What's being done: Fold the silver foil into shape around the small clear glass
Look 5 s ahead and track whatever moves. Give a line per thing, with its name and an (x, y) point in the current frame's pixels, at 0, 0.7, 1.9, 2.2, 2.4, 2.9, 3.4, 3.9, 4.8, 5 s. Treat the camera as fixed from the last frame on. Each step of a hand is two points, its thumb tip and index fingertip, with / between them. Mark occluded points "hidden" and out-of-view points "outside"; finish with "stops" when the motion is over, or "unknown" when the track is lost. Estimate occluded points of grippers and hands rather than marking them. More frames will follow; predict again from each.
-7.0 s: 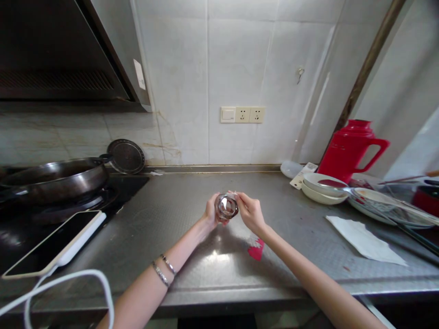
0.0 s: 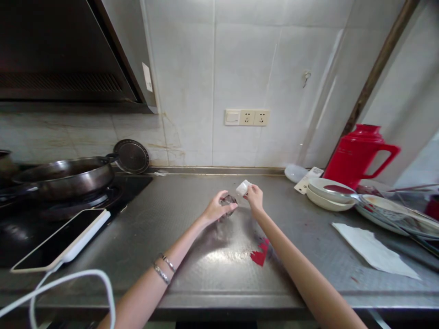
small folded silvery-white sheet: (243, 188) (237, 202) (240, 200) (240, 200) (240, 199) hidden hidden hidden hidden hidden
left hand: (236, 205)/(230, 193) (233, 218)/(224, 187) (236, 210)/(218, 185) (234, 207)/(217, 184) (234, 207)/(217, 183) (240, 214)/(223, 185) (236, 207)/(218, 185) (239, 212)/(225, 189) (240, 213)/(229, 195) (236, 211)/(223, 193)
right hand: (247, 185)/(246, 186) (237, 195)/(234, 193) (234, 193)/(231, 193) (236, 191)/(229, 190) (238, 186)/(229, 188) (239, 188)/(229, 192) (237, 189)/(228, 192) (241, 187)/(234, 189) (241, 190)/(230, 191) (238, 192)/(230, 191)

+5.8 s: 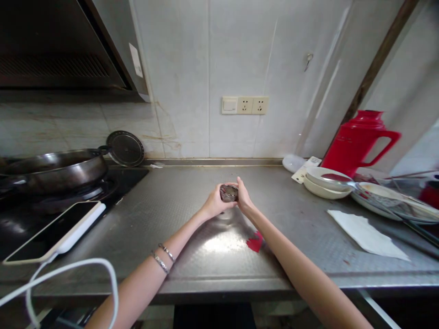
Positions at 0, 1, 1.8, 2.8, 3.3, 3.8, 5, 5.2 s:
left hand: (237, 204)/(229, 186) (236, 198)/(223, 184) (236, 195)/(223, 182) unknown

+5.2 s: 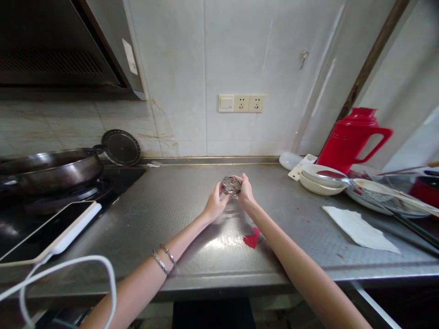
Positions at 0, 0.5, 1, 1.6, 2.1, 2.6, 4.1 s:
small clear glass cup: (231, 186) (228, 190) (221, 186) (228, 191) (218, 186) (222, 186) (232, 184)
left hand: (232, 196)/(226, 182) (235, 199)/(226, 184) (231, 194)/(214, 180) (235, 204)/(227, 184) (227, 192)/(214, 182) (232, 193)/(220, 181) (234, 193)/(227, 179)
right hand: (243, 174)/(232, 176) (236, 175)/(225, 180) (231, 178)/(224, 178) (237, 177)/(225, 181) (231, 178)/(222, 180) (238, 178)/(231, 180) (243, 173)/(233, 175)

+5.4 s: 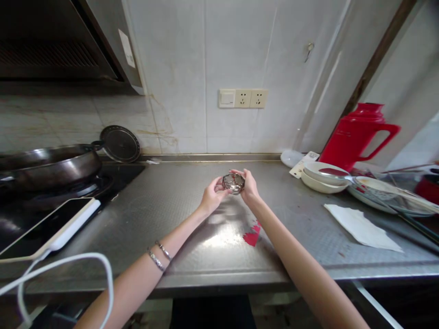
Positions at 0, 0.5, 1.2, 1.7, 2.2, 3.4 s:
small clear glass cup: (233, 183) (228, 184) (229, 182) (227, 187) (218, 180) (231, 187)
left hand: (232, 191)/(224, 178) (235, 191)/(228, 179) (232, 192)/(225, 179) (235, 195)/(227, 181) (227, 186)/(213, 175) (237, 199)/(232, 184)
right hand: (244, 171)/(233, 171) (239, 171)/(227, 175) (241, 171)/(232, 175) (239, 172)/(226, 176) stops

